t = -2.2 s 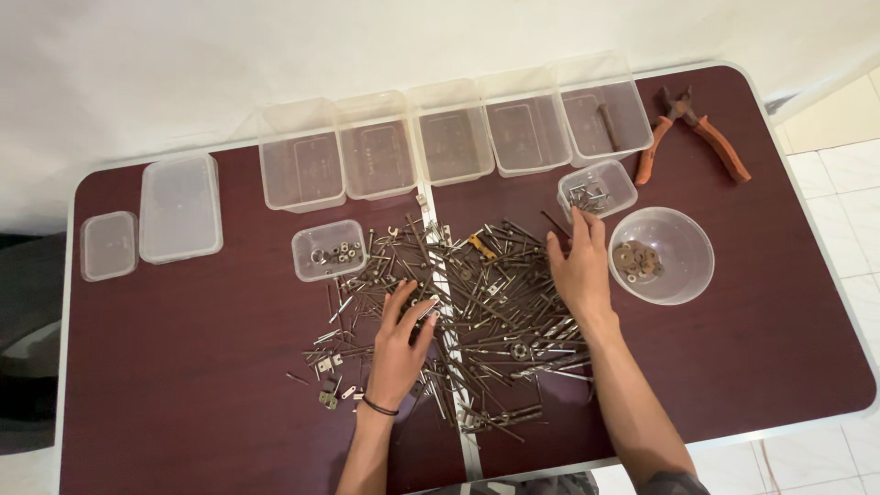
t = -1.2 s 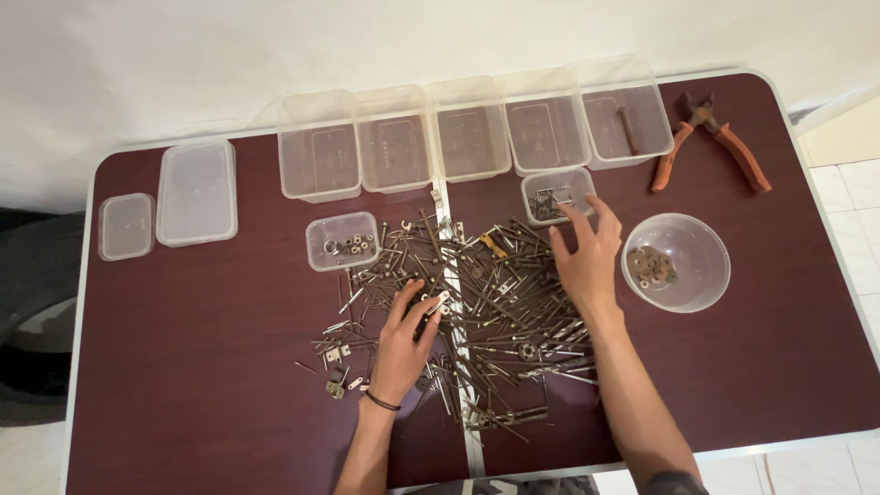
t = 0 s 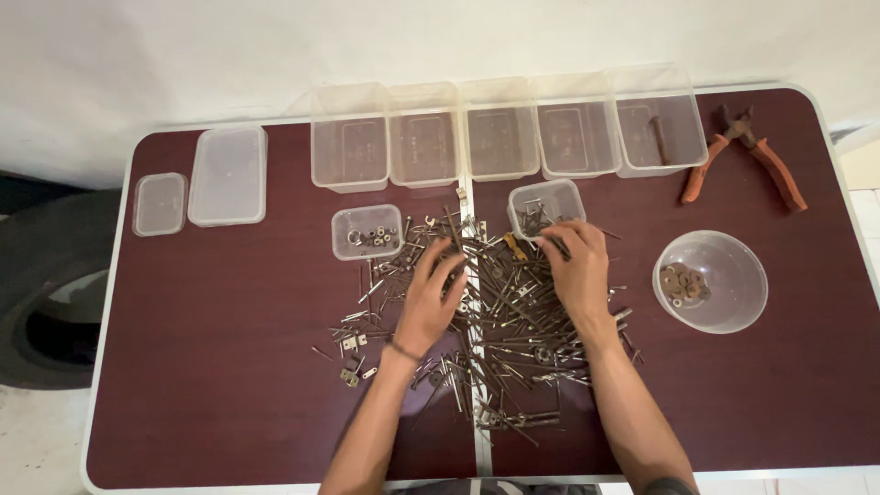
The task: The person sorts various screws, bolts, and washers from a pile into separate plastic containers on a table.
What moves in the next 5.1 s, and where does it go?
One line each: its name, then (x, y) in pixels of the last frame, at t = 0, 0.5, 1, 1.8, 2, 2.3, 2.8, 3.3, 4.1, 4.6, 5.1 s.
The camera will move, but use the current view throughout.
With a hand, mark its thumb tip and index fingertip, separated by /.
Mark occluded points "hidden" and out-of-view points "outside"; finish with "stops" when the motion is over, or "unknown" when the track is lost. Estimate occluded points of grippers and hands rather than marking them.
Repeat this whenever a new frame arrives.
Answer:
small plastic container of bent nails: (546, 209) (526, 203) (477, 198) (447, 208) (433, 211) (420, 213) (377, 219) (392, 227) (386, 229) (385, 227) (395, 225)
small plastic container of nuts: (367, 231) (367, 231) (367, 231) (367, 231) (367, 231) (367, 231) (318, 228) (328, 230) (324, 237) (321, 235) (331, 232)
left hand: (465, 279)/(460, 257) (495, 255)/(477, 221) (470, 244)/(449, 217) (482, 276)/(457, 237) (471, 287)/(459, 255) (391, 262)/(359, 241) (331, 252)/(316, 244) (319, 260)/(316, 254) (314, 267)/(312, 256) (314, 267)/(311, 252) (324, 263)/(320, 248)
right hand: (541, 242)/(546, 232) (527, 233)/(532, 222) (482, 230)/(484, 216) (461, 233)/(459, 220) (446, 237)/(442, 224) (435, 237)/(430, 224) (399, 239)/(393, 226) (413, 253)/(404, 242) (403, 257)/(394, 247) (402, 256)/(399, 245) (418, 252)/(413, 237)

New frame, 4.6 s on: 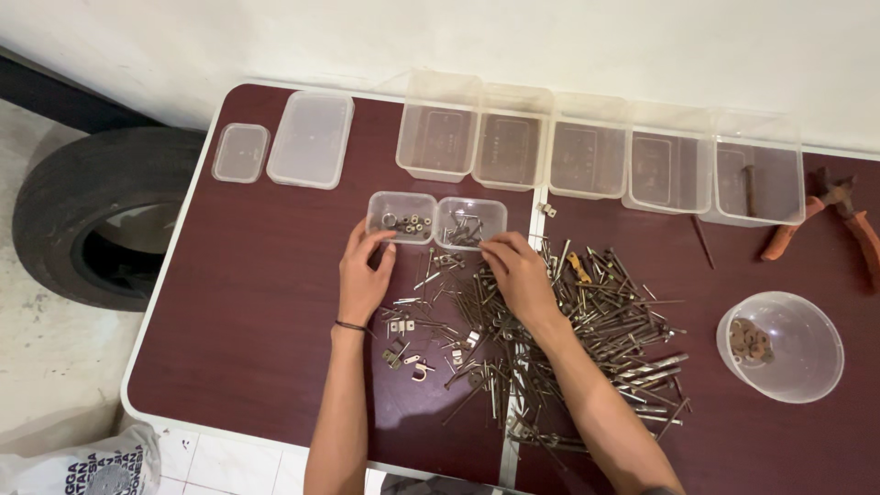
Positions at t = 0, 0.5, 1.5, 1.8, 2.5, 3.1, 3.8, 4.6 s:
small plastic container of bent nails: (470, 224) (482, 224) (497, 227) stops
small plastic container of nuts: (401, 217) (413, 216) (427, 217) stops
round plastic bowl of washers: (780, 346) (780, 346) (780, 346) (780, 346) (780, 346) (780, 346) (790, 339) (780, 319)
left hand: (391, 247)/(391, 232) (402, 246)/(401, 230) (481, 259)/(463, 231) (479, 255)/(477, 239) (476, 253)/(474, 238) (482, 255)/(478, 236) (468, 286)/(468, 270) (490, 310)/(493, 296)
right hand: (483, 257)/(482, 245) (501, 256)/(499, 241) (504, 282)/(519, 254) (522, 284)/(525, 267) (518, 269)/(522, 258) (540, 284)/(543, 272) (771, 390)/(784, 382) (746, 372)/(764, 356)

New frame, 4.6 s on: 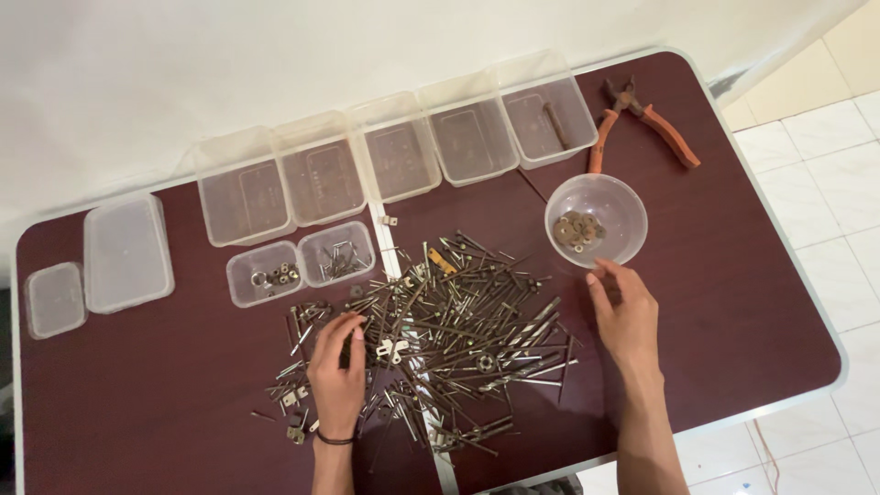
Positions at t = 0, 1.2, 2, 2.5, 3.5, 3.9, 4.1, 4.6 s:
left hand: (359, 331)/(357, 316) (448, 374)/(429, 337) (355, 365)/(354, 353) (383, 414)/(371, 384) (344, 385)/(335, 363) (364, 382)/(360, 362) (376, 375)/(368, 351) (434, 335)/(421, 303)
right hand: (591, 278)/(599, 258) (454, 353)/(447, 330) (434, 358)/(426, 329) (412, 380)/(406, 337) (407, 360)/(400, 342) (434, 341)/(431, 328) (464, 319)/(461, 305) (464, 292)/(462, 274)

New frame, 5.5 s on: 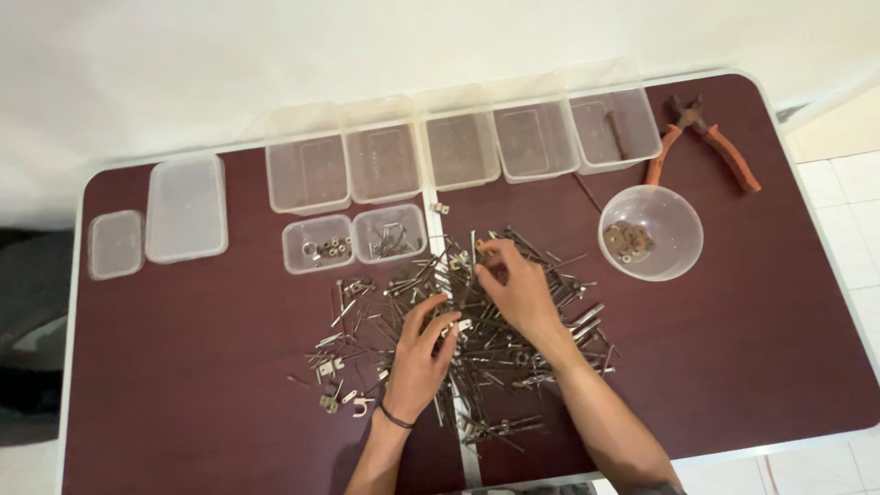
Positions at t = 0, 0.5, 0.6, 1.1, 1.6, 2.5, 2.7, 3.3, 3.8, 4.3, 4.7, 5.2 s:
long dark nail: (480, 261) (614, 157) (618, 139) (583, 120) (578, 120) hidden hidden hidden hidden hidden hidden hidden
left hand: (457, 332)/(457, 312) (454, 323)/(454, 306) (456, 325)/(456, 307) (440, 320)/(437, 304) (438, 322)/(435, 306) (443, 343)/(444, 329) (440, 347)/(441, 332) (412, 341)/(413, 327) (404, 344)/(403, 331) (421, 352)/(422, 336) stops
right hand: (479, 268)/(486, 247) (631, 133)/(646, 107) (631, 107)/(644, 85) (584, 122)/(579, 107) (587, 127)/(576, 115) (527, 308)/(530, 294) (528, 345)/(531, 328) (470, 352)/(471, 339) (487, 350)/(489, 340) (498, 341)/(502, 331) (543, 280)/(544, 267) (552, 321)/(549, 303)

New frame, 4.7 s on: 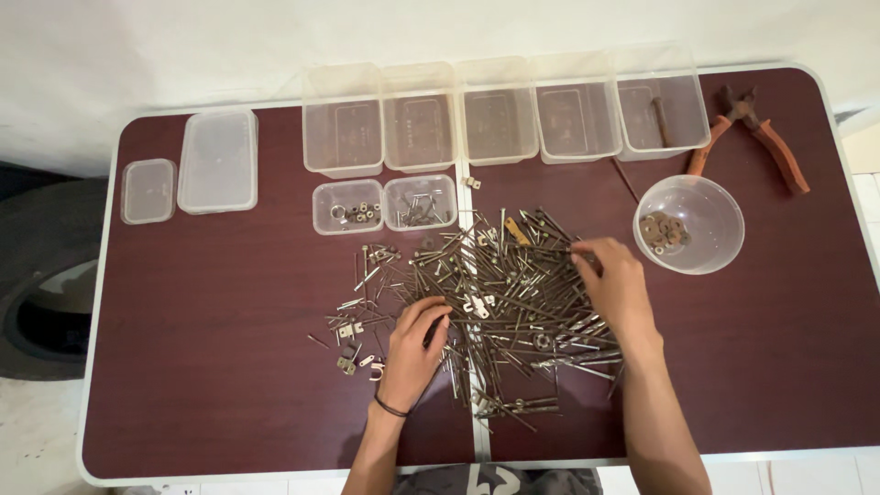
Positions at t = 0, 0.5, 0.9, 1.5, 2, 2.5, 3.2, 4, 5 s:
long thin nail: hidden hidden hidden hidden (544, 311) (518, 325) (667, 181) (634, 116) hidden
left hand: (446, 322)/(446, 306) (445, 320)/(447, 304) (416, 311)/(416, 298) (426, 319)/(426, 305) (482, 331)/(482, 318) (514, 343)/(511, 328) (467, 315)/(469, 305) (444, 300)/(442, 290) (449, 296)/(446, 280)
right hand: (576, 261)/(577, 248) (581, 303)/(579, 284) (596, 327)/(593, 310) (552, 340)/(548, 327) (555, 314)/(553, 299) (532, 326)/(536, 295) (673, 169)/(695, 133) (641, 114)/(642, 87) (530, 279)/(540, 264)

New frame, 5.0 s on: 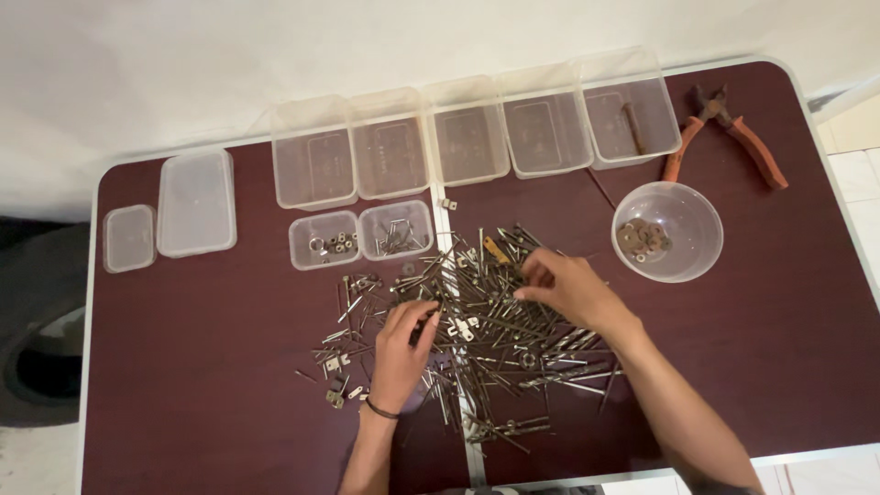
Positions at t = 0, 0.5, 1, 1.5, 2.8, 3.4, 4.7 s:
left hand: (436, 318)/(432, 301) (418, 316)/(416, 299) (416, 335)/(411, 320) (415, 340)/(411, 323) (458, 360)/(449, 348) (461, 351)/(461, 329) (471, 353)/(470, 329)
right hand: (517, 294)/(527, 276) (499, 338)/(511, 322) (475, 351)/(488, 339) (484, 355)/(490, 343) (509, 358)/(509, 344) (480, 386)/(476, 373) (494, 359)/(489, 337)

